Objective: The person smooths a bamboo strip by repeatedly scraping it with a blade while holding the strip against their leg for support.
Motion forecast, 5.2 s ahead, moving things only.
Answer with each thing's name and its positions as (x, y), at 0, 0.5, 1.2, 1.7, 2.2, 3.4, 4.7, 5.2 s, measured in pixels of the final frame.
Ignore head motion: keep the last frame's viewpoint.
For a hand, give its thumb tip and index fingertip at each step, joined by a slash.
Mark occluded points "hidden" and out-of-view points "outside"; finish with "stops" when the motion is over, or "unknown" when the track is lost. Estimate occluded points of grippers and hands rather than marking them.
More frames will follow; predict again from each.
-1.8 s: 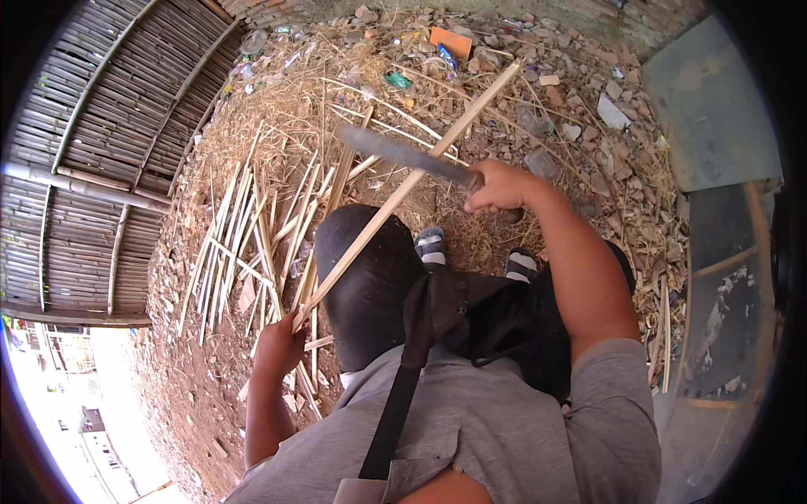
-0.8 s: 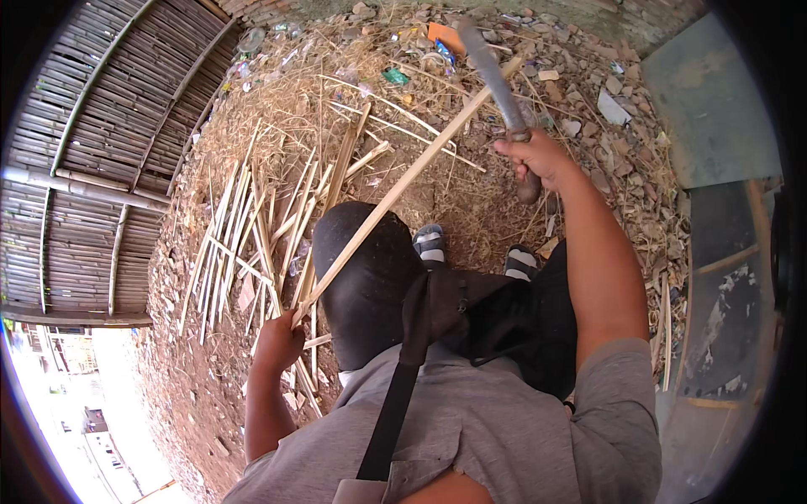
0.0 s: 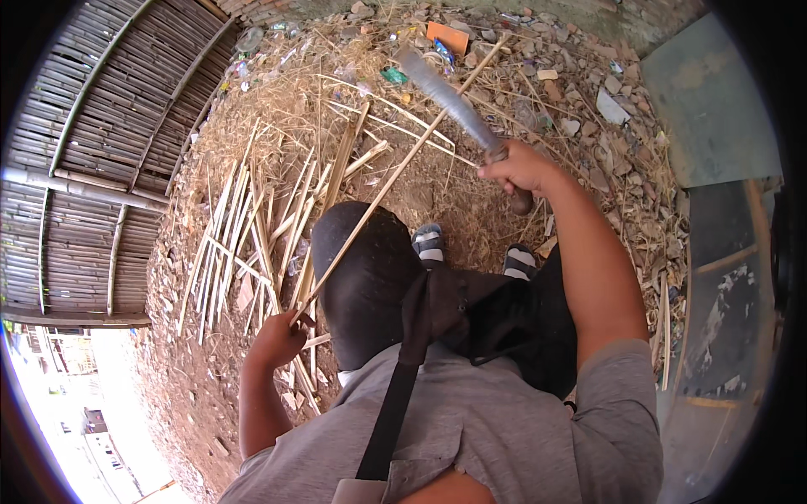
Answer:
machete: (468, 118) (501, 96) (464, 111) (410, 188) (492, 109) (471, 116) (404, 183) (413, 150)
left hand: (300, 333)/(308, 326) (303, 328)/(311, 319) (302, 324)/(309, 314) (292, 324)/(296, 314) (302, 326)/(306, 316) (310, 331)/(314, 320) (308, 329)/(308, 318) (314, 327)/(314, 315)
right hand: (480, 173)/(495, 170) (494, 154)/(504, 150) (482, 169)/(487, 147) (454, 219)/(456, 199) (500, 156)/(510, 152) (490, 173)/(498, 167) (459, 191)/(461, 174) (462, 175)/(469, 167)

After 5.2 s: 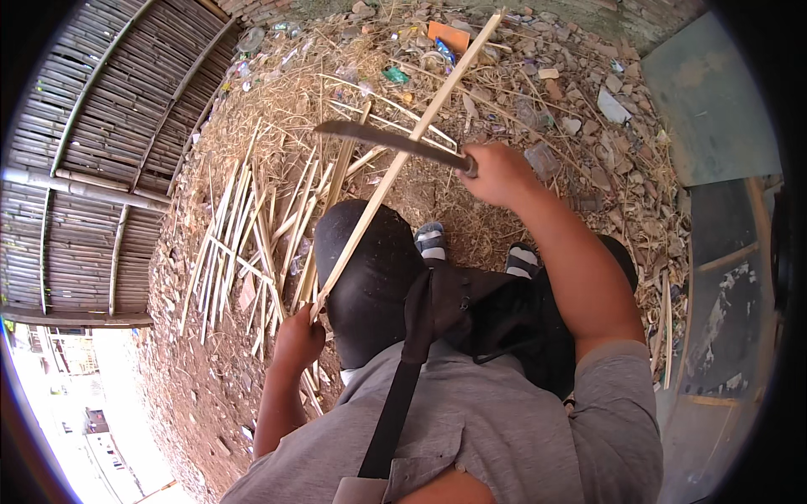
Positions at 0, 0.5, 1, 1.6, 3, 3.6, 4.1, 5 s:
machete: (416, 147) (433, 135) (449, 125) (451, 130) (424, 146) (421, 165) (466, 105) (420, 150)
left hand: (317, 324)/(317, 312) (309, 326)/(307, 316) (310, 324)/(307, 309) (313, 320)/(308, 305) stops
right hand: (466, 173)/(473, 164) (480, 173)/(484, 165) (500, 153)/(504, 141) (488, 168)/(491, 162) (477, 166)/(478, 155) (472, 176)/(470, 164) (499, 149)/(503, 137) (473, 168)/(473, 158)

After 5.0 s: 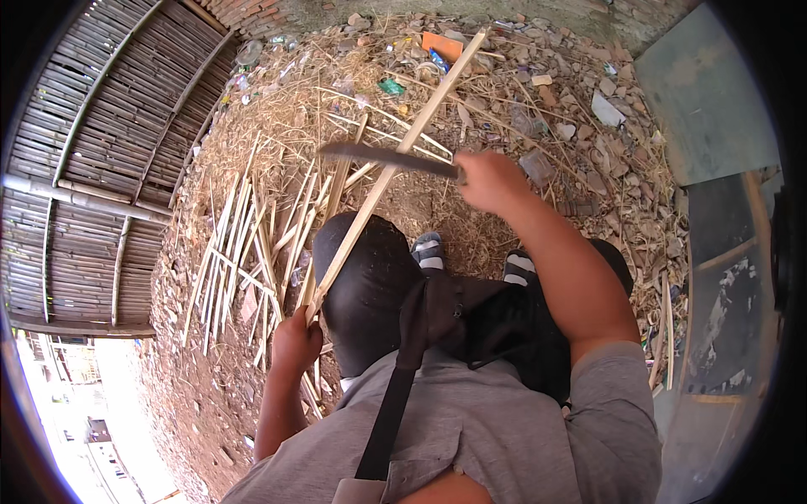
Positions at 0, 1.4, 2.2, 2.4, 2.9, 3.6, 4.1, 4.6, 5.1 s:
long bamboo strip: (382, 183) (396, 194) (397, 201) (396, 200) (395, 199) (399, 202) (389, 187) stops
machete: (412, 163) (408, 207) (452, 145) (439, 160) (447, 153) (414, 194) (432, 157) (454, 130) (456, 130)
right hand: (465, 179)/(465, 169) (458, 211)/(460, 197) (489, 186)/(488, 164) (475, 200)/(474, 175) (481, 192)/(482, 163) (466, 219)/(460, 199) (476, 196)/(476, 177) (492, 170)/(492, 159) (489, 173)/(493, 159)

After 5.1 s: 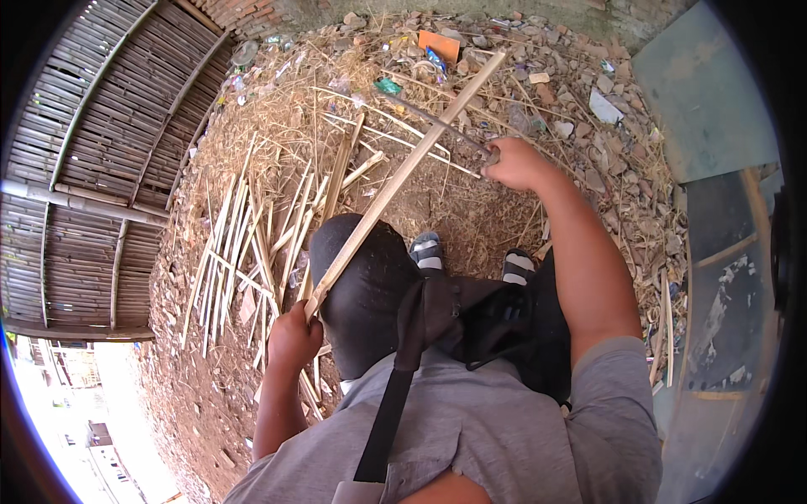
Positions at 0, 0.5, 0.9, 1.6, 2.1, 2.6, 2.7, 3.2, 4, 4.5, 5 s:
long bamboo strip: (388, 192) (389, 194) (393, 198) (394, 196) (389, 193) (395, 198) (391, 200) (391, 202) (387, 201) (392, 210) (393, 212)
machete: (451, 130) (430, 165) (406, 203) (435, 152) (427, 156) (419, 173) (405, 203) (398, 208) (392, 206) (396, 212) (437, 170)
left hand: (313, 322)/(306, 308) (312, 321)/(306, 307) (309, 319)/(303, 304) (312, 313)/(301, 299) (318, 326)/(313, 324) (311, 316)/(305, 325) (309, 316)/(304, 328) (301, 315)/(304, 326) (304, 314)/(303, 331) (298, 315)/(296, 329) (290, 326)/(289, 338)
right hand: (485, 172)/(490, 159) (473, 204)/(470, 188) (459, 213)/(459, 196) (476, 188)/(481, 176) (469, 185)/(476, 168) (460, 198)/(466, 181) (449, 220)/(457, 202) (443, 224)/(450, 204) (439, 221)/(439, 205) (448, 229)/(449, 198) (476, 200)/(477, 180)

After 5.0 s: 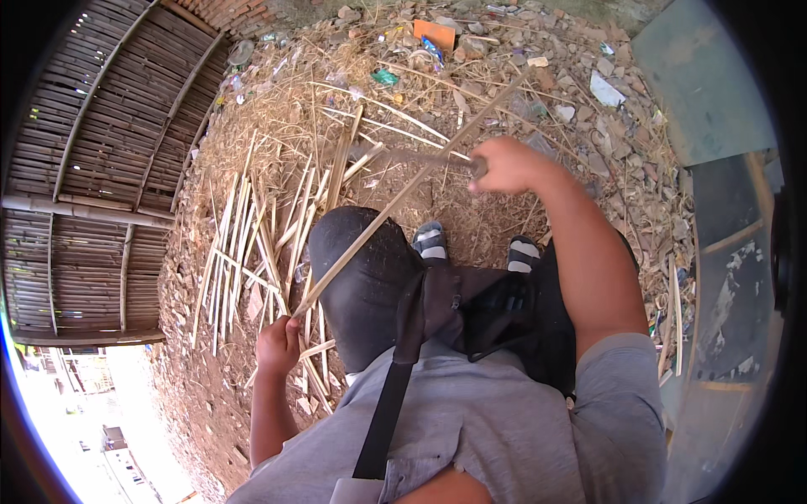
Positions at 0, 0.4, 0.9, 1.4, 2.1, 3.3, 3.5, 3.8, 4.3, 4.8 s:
machete: (435, 159) (426, 165) (415, 179) (419, 165) (454, 138) (491, 90) (500, 89) (430, 152) (418, 175) (449, 130)
right hand: (476, 187)/(477, 167) (476, 189)/(478, 164) (469, 197)/(473, 175) (471, 195)/(473, 170) (492, 183)/(495, 164) (518, 139)/(528, 127) (522, 123)/(535, 114) (480, 180)/(489, 163) (471, 202)/(473, 177) (486, 165)/(492, 143)

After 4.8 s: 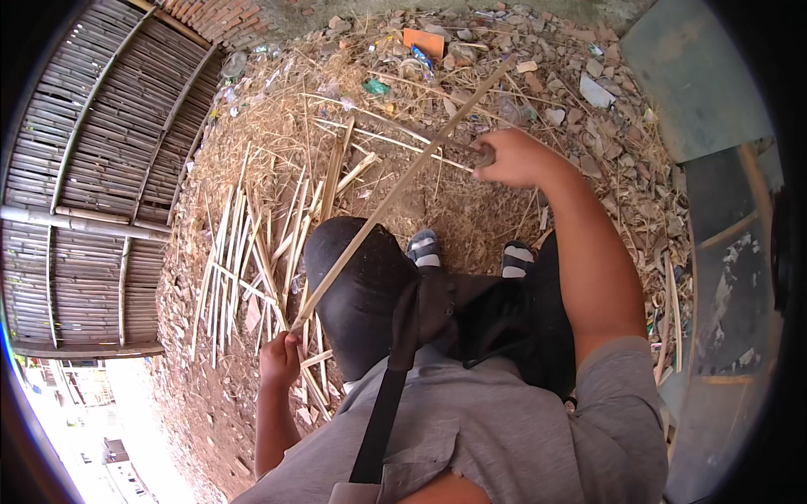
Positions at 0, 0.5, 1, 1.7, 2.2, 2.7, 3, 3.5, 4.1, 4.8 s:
machete: (439, 139) (487, 107) (456, 130) (492, 98) (400, 186) (393, 212) (462, 93) (415, 149) (402, 186) (445, 148)
right hand: (477, 172)/(483, 150) (501, 131)/(518, 122) (486, 163)/(494, 145) (500, 138)/(511, 123) (449, 203)/(457, 187) (444, 219)/(446, 201) (479, 149)/(493, 142) (456, 184)/(470, 172) (452, 207)/(459, 190) (477, 186)/(476, 156)

